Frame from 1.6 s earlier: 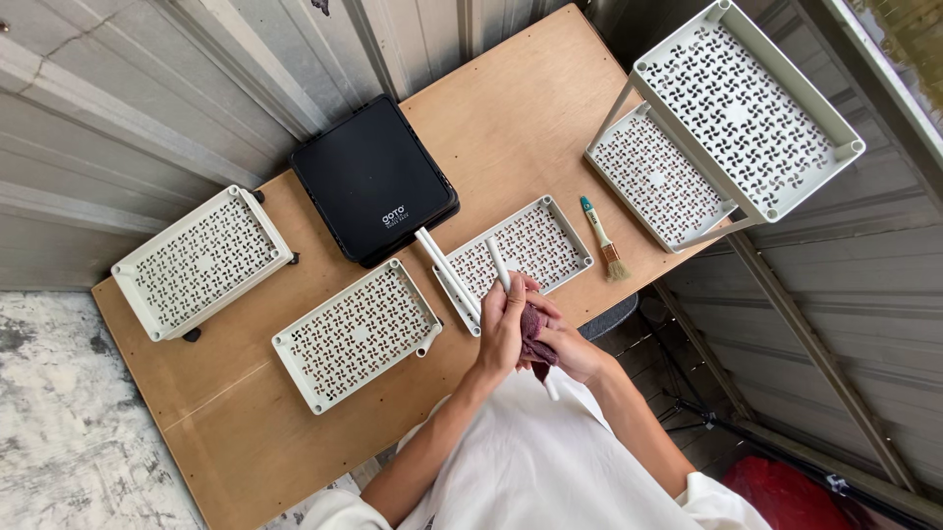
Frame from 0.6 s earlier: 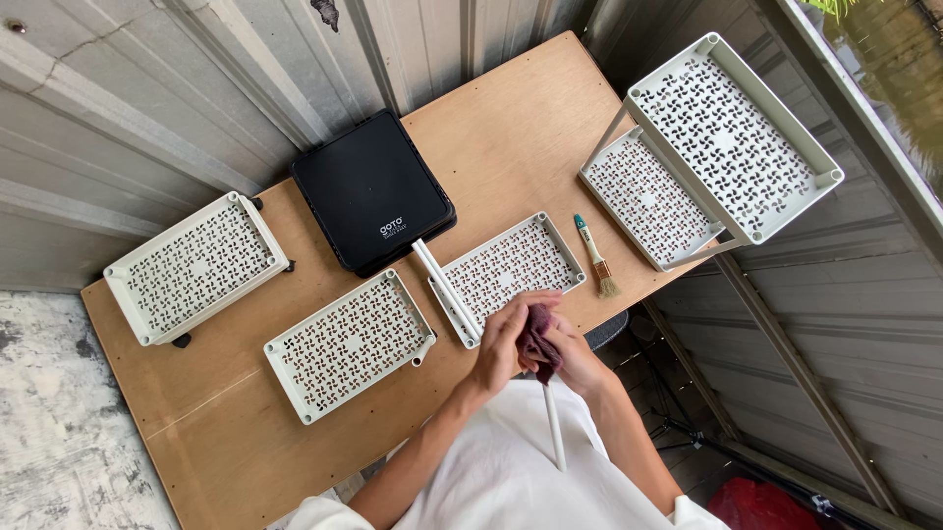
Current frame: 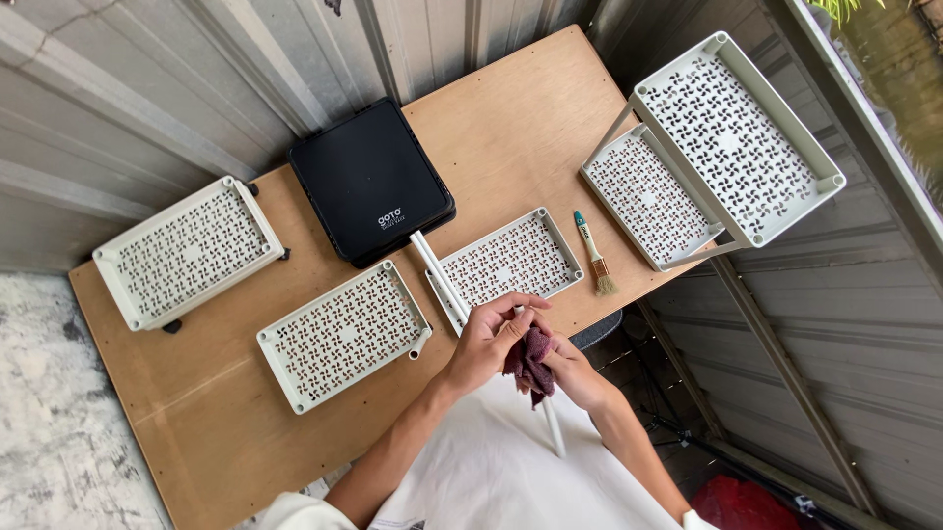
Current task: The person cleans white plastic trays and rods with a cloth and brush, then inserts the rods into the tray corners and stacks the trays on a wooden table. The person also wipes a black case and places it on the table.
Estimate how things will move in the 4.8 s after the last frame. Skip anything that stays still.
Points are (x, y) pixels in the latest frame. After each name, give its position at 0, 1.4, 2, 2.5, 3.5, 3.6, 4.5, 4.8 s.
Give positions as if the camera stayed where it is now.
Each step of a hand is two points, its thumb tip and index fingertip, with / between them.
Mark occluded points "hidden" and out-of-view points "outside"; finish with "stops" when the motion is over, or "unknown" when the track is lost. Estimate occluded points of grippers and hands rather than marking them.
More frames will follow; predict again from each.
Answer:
maroon cloth: (530, 364) (502, 340) (502, 340) (502, 340) (502, 340) (502, 340) (492, 326) (491, 325)
white plastic rod: (541, 386) (373, 244) (379, 240) (372, 252) (366, 235) stops
white plastic rod: (443, 275) (443, 275) (443, 275) (443, 275) (443, 275) (443, 275) (467, 261) (477, 266)
left hand: (530, 313)/(548, 309) (382, 250)/(348, 209) (381, 273)/(369, 265) (385, 267)/(376, 262) (356, 315)/(354, 317) (374, 338)/(377, 350) (472, 314)/(475, 299) (474, 317)/(480, 309)
right hand: (530, 352)/(516, 349) (401, 260)/(381, 249) (372, 254)/(372, 256) (367, 261)/(361, 265) (442, 282)/(443, 267) (445, 288)/(450, 274) (487, 293)/(477, 295) (490, 352)/(497, 323)

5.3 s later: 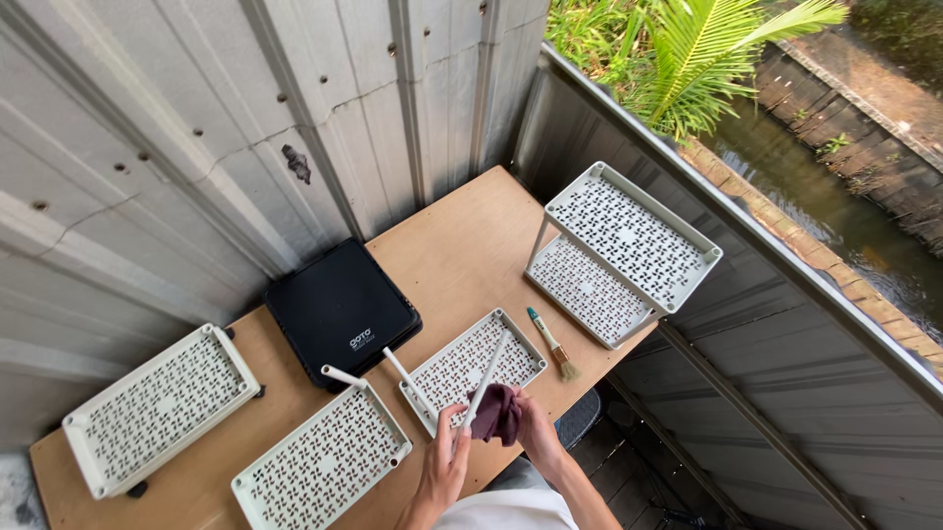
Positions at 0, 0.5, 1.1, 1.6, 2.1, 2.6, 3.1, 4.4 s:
maroon cloth: (497, 414) (506, 375) (469, 404) (465, 390) (468, 394) (478, 376) (485, 384) (486, 443)
white plastic rod: (485, 381) (495, 403) (481, 386) (480, 373) (484, 374) (494, 365) (505, 360) (476, 397)
left hand: (466, 429)/(464, 410) (477, 444)/(471, 426) (472, 429)/(469, 407) (466, 423)/(462, 411) (462, 426)/(474, 416) (470, 420)/(474, 411) (478, 424)/(492, 455) (459, 398)/(469, 380)
right hand: (519, 400)/(502, 397) (510, 360)/(500, 366) (483, 380)/(471, 394) (470, 384)/(466, 374) (479, 370)/(471, 382) (488, 361)/(480, 370) (495, 359)/(487, 371) (486, 400)/(476, 443)

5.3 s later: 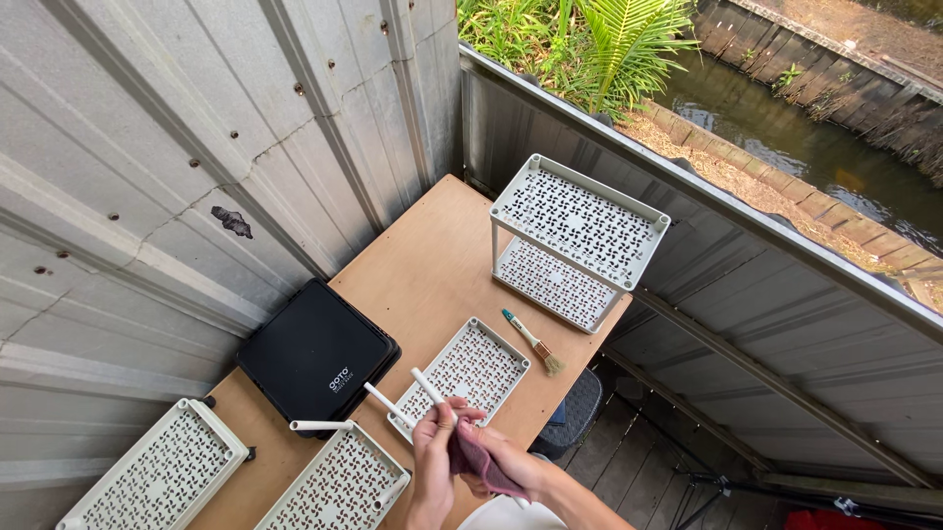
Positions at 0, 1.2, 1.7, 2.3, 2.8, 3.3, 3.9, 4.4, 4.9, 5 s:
maroon cloth: (479, 461) (473, 461) (451, 478) stops
white plastic rod: (463, 424) outside outside outside outside outside outside outside outside outside
left hand: (441, 403)/(463, 404) outside outside outside outside outside outside stops
right hand: (470, 420)/(470, 457) (460, 430)/(467, 434) outside outside outside outside outside outside outside outside

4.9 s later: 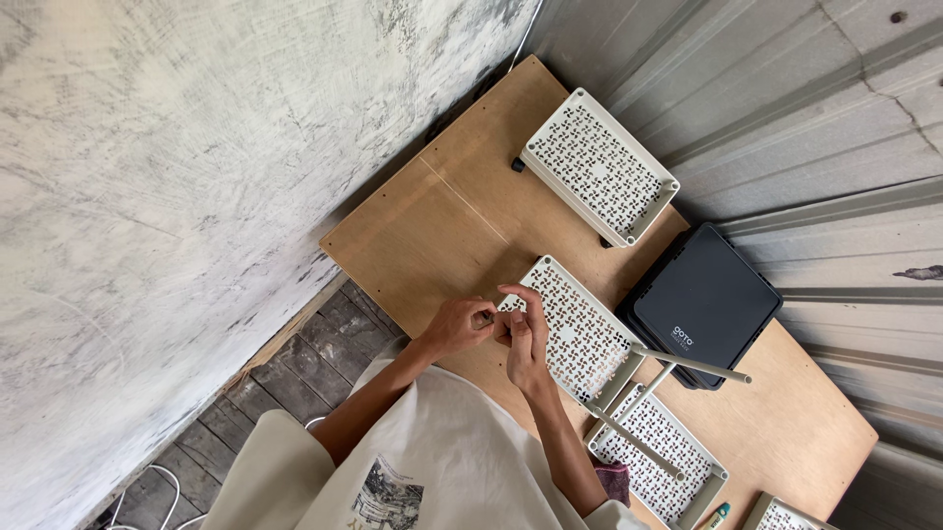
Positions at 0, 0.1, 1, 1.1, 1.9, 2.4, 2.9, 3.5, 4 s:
maroon cloth: (611, 481) (611, 481) (629, 488) (632, 490) (674, 487) (697, 472) (682, 464) (728, 481) (754, 486)
white plastic rod: (486, 318) (483, 319) (530, 334) stops
white plastic rod: (635, 402) (635, 402) (635, 402) (635, 402) (663, 421) (708, 457) (689, 462) (706, 476) (691, 475)
left hand: (490, 325)/(490, 314) (490, 324)/(490, 312) (566, 459)/(569, 443) (577, 469)/(588, 450) (636, 441)/(628, 435) (662, 472)/(660, 466) (646, 472)/(633, 490) (655, 483)/(644, 486) (632, 477)/(626, 473)
right hand: (518, 309)/(501, 292) (511, 308)/(498, 289) (611, 491)/(640, 478) (616, 495)/(642, 481) (693, 501)/(692, 495) (687, 472)/(708, 473) (689, 471)/(665, 460) (735, 478)/(714, 473) (759, 479)/(736, 472)

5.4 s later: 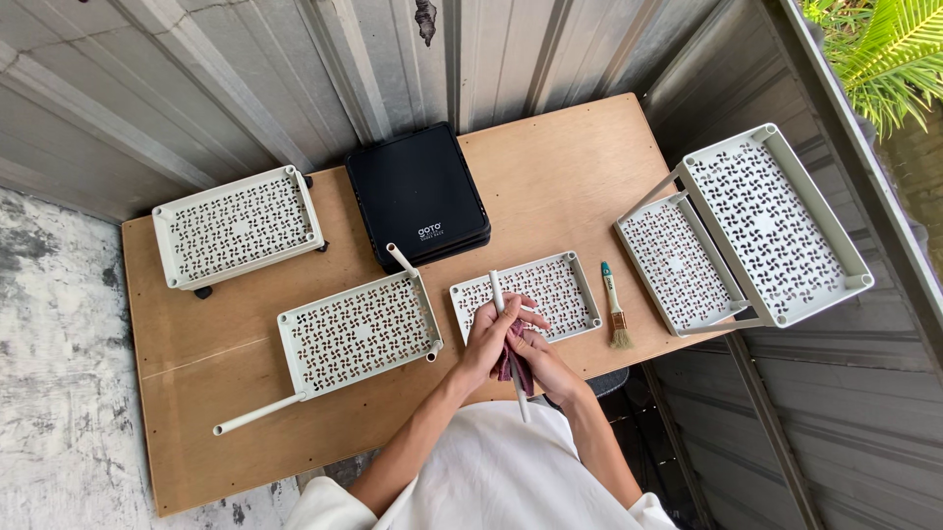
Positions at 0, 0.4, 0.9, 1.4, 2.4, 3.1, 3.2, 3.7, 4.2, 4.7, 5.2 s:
maroon cloth: (514, 362) (526, 363) (507, 366) (520, 379) (537, 367) (523, 360) stops
white plastic rod: (510, 346) (521, 349) (513, 335) (522, 340) (472, 340) (195, 454) (207, 438) (240, 296) (231, 303) (222, 315) (232, 313)
left hand: (512, 296)/(531, 306) (512, 296)/(526, 317) (518, 284)/(525, 300) (516, 279)/(527, 298) (485, 338)/(498, 341) (211, 435)/(249, 417) (204, 421)/(228, 405) (249, 328)/(229, 309) (253, 322)/(249, 313) (243, 325)/(239, 309) (270, 317)/(267, 310)
right hand: (509, 331)/(498, 350) (522, 337)/(509, 352) (504, 354)/(501, 367) (522, 350)/(510, 369) (537, 379)/(532, 360) (311, 435)/(291, 396) (292, 417)/(271, 392) (242, 307)/(247, 305) (231, 317)/(236, 311) (228, 323)/(232, 320) (239, 332)/(239, 299)

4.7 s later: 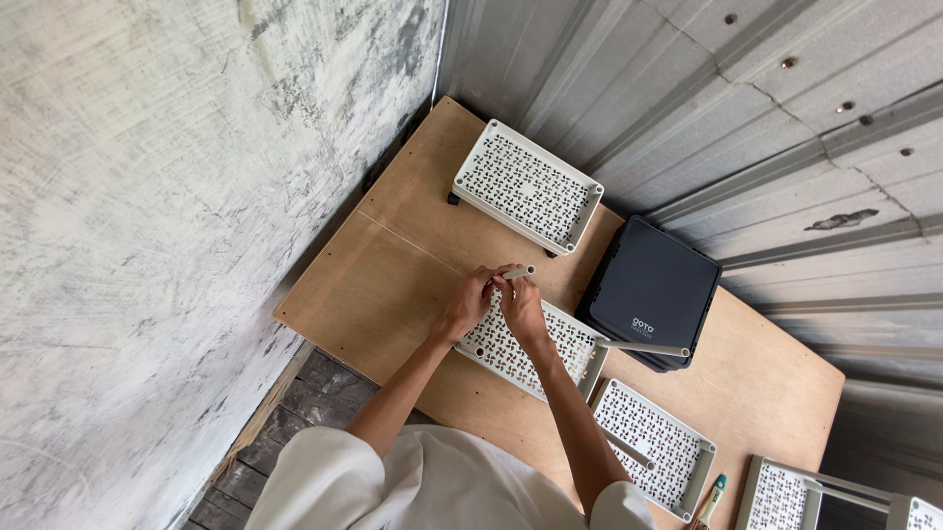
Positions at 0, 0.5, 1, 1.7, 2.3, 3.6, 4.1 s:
maroon cloth: (629, 516) (629, 516) (629, 516) (636, 513) outside (715, 481) (669, 470)
white perforated plastic tray: (651, 448) (651, 448) (651, 448) (648, 453) (637, 454) (675, 496) (674, 495)
left hand: (492, 282)/(503, 270) (502, 290)/(505, 283) (428, 333)/(422, 336) (615, 443)/(604, 427) (613, 443)/(605, 444) (669, 454)/(671, 448) (671, 444)/(668, 446)
right hand: (498, 278)/(498, 276) (507, 297)/(527, 273) (622, 506)/(621, 484) (642, 528)/(650, 513) outside/(726, 518) (731, 499)/(748, 484) (666, 492)/(678, 470)

